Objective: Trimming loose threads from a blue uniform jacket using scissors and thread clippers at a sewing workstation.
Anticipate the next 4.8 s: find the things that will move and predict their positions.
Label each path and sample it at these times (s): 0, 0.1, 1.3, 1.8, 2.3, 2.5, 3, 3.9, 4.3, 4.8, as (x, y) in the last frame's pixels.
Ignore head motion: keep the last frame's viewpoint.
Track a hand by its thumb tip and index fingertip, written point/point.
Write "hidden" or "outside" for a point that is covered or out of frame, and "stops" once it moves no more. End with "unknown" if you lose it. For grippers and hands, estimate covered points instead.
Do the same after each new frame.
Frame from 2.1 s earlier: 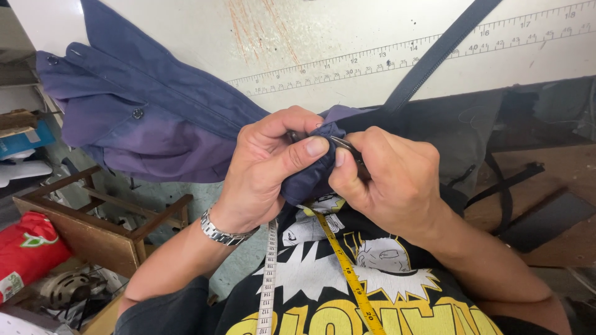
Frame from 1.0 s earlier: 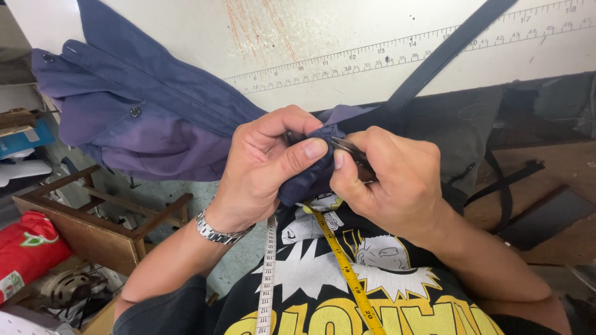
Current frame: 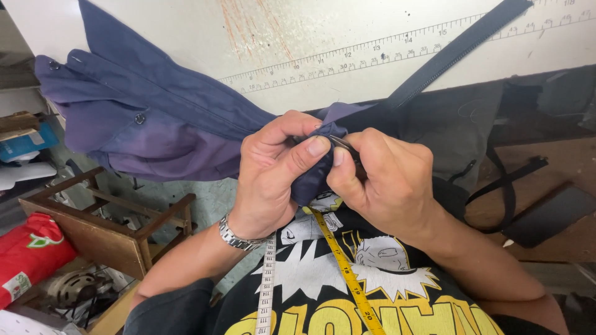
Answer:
blue and purple uniform jacket: (172, 114) (173, 114) (177, 115) (178, 115) (181, 116) (182, 116) (298, 155) (304, 182) (303, 178) (299, 186)
black metal thread clippers: (352, 154) (352, 154) (357, 159) (357, 158) (353, 155) (352, 155) (377, 96) (338, 121) (338, 114) (322, 123)
left hand: (322, 144)/(321, 135) (322, 144)/(322, 135) (321, 146)/(322, 144) (322, 147)/(321, 138) (322, 149)/(318, 138) (321, 147)/(318, 135) (314, 125)/(290, 131) (267, 133)/(267, 140) (271, 134)/(268, 143) (259, 145)/(257, 142)
right hand: (339, 152)/(350, 155) (341, 152)/(350, 156) (345, 153)/(356, 156) (342, 154)/(352, 157) (340, 155)/(349, 160) (341, 154)/(352, 161) (336, 111)/(343, 111) (308, 139)/(303, 125) (305, 131)/(307, 122) (299, 136)/(300, 121)

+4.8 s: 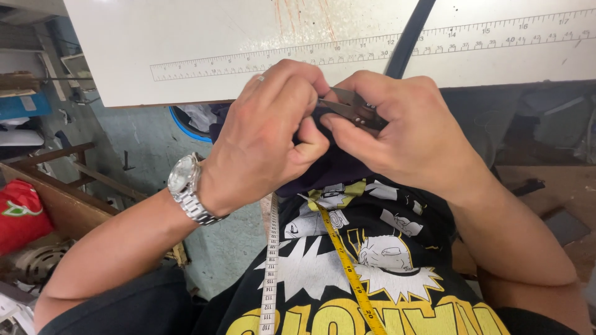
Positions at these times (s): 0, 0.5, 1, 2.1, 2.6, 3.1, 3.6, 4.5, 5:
blue and purple uniform jacket: (328, 167) (326, 130) (327, 140) (345, 138) (347, 136) (350, 136) (351, 136) (342, 144) (332, 153)
black metal thread clippers: (358, 111) (366, 151) (372, 152) (371, 161) (368, 155) (371, 154) (377, 158) (405, 129) (382, 147)
left hand: (295, 122)/(297, 117) (307, 135)/(303, 132) (333, 142)/(321, 133) (341, 150)/(323, 118) (345, 149)/(329, 120) (348, 146)/(330, 118) (352, 147)/(331, 110) (355, 138)/(348, 138) (333, 152)/(332, 150)
right hand: (333, 120)/(335, 106) (343, 142)/(344, 120) (357, 147)/(362, 114) (360, 156)/(373, 141) (361, 156)/(368, 141) (365, 155)/(370, 141) (368, 152)/(375, 141) (370, 137)/(372, 135) (366, 147)/(361, 137)

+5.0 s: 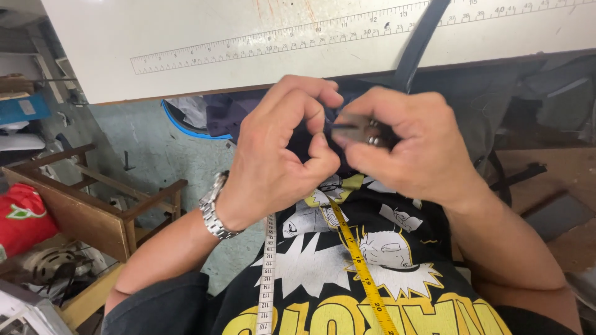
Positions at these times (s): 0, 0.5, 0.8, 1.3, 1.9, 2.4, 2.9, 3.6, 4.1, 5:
blue and purple uniform jacket: (312, 140) (316, 131) (322, 133) (329, 128) (345, 119) (346, 125) (351, 134) (348, 131) (345, 134) (321, 143)
black metal thread clippers: (367, 132) (393, 149) (376, 148) (375, 145) (367, 137) (374, 134) (385, 142) (379, 141) (380, 137) (415, 111)
left hand: (314, 139)/(311, 136) (336, 130)/(329, 130) (335, 130)/(329, 131) (339, 133)/(320, 113) (342, 131)/(319, 108) (342, 126)/(323, 97) (347, 129)/(329, 94) (345, 128)/(325, 88) (343, 119)/(323, 85) (346, 117)/(326, 63)
right hand: (350, 132)/(345, 123) (368, 147)/(384, 121) (359, 142)/(369, 124) (357, 140)/(371, 121) (363, 135)/(369, 119) (367, 130)/(371, 115) (367, 132)/(378, 115) (365, 133)/(374, 118) (365, 131)/(365, 115) (375, 113)/(381, 103)

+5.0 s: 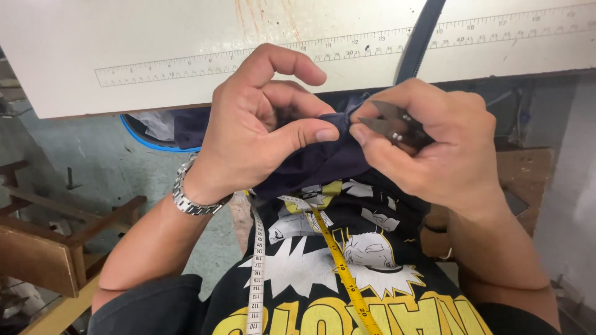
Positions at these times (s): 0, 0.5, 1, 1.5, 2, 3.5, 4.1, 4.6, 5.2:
blue and purple uniform jacket: (312, 156) (312, 152) (305, 158) (309, 153) (259, 126) (222, 63) (224, 58) (219, 57) (218, 60)
black metal thread clippers: (396, 125) (438, 113) (397, 113) (420, 95) (416, 192) (460, 21) (424, 29) (437, 9) (415, 57)
left hand: (337, 131)/(317, 81) (338, 126)/(327, 69) (344, 126)/(338, 63) (303, 145)/(288, 92) outside/(136, 0) (357, 52)/(329, 47) (343, 36)/(330, 53) (333, 31)/(331, 39) (350, 24)/(343, 37)
right hand: (359, 127)/(365, 118) (399, 111)/(401, 114) (385, 122)/(383, 116) (369, 110)/(376, 104) (355, 202)/(367, 174) (425, 24)/(422, 25) (370, 33)/(387, 31) (388, 18)/(385, 48) (405, 29)/(382, 37)

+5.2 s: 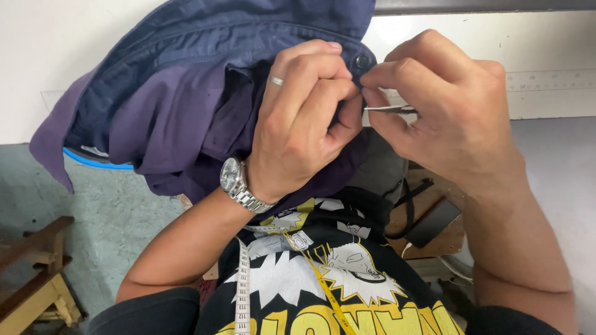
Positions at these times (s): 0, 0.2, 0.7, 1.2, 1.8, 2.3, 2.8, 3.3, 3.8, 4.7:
blue and purple uniform jacket: (212, 100) (208, 103) (214, 104) (220, 109) (209, 120) (214, 117) (212, 122) (215, 120) (225, 114) (234, 107)
black metal thread clippers: (400, 110) (403, 97) (461, 90) (391, 90) (423, 88) (426, 85) (418, 98) (403, 115) (432, 83) (384, 125)
left hand: (352, 82)/(347, 94) (354, 96)/(349, 96) (362, 112)/(344, 107) (350, 99)/(338, 120) (337, 117)/(327, 120) (342, 119)/(341, 122) (351, 114)/(346, 117) (347, 118)/(346, 125) (354, 109)/(355, 113) (359, 112)/(361, 111)
right hand: (391, 84)/(374, 90) (383, 89)/(378, 92) (425, 75)/(441, 74) (378, 92)/(385, 83) (358, 98)/(400, 68) (361, 97)/(398, 53) (363, 106)/(413, 60) (367, 107)/(417, 81) (388, 74)/(417, 59) (380, 116)/(387, 100)

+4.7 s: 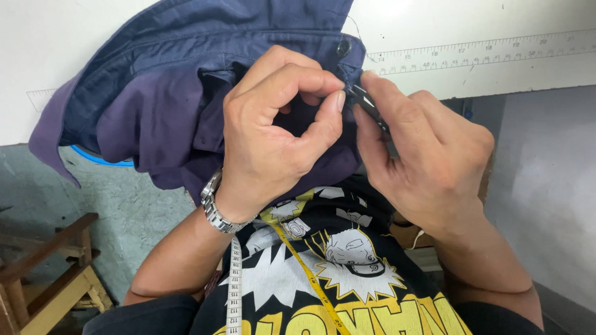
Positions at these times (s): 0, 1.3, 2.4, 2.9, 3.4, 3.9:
blue and purple uniform jacket: (203, 98) (214, 98) (219, 102) (210, 100) (207, 96) (212, 94)
black metal thread clippers: (370, 107) (362, 91) (352, 89) (388, 77) (426, 82) (376, 99)
left hand: (338, 94)/(338, 93) (341, 88)/(344, 90) (340, 89)/(341, 93) (335, 94)/(331, 100) (336, 82)/(332, 89) (341, 84)/(337, 91)
right hand: (365, 98)/(371, 80) (365, 90)/(362, 79) (367, 85)/(363, 76) (353, 82)/(364, 80) (382, 75)/(403, 54) (367, 83)/(371, 72)

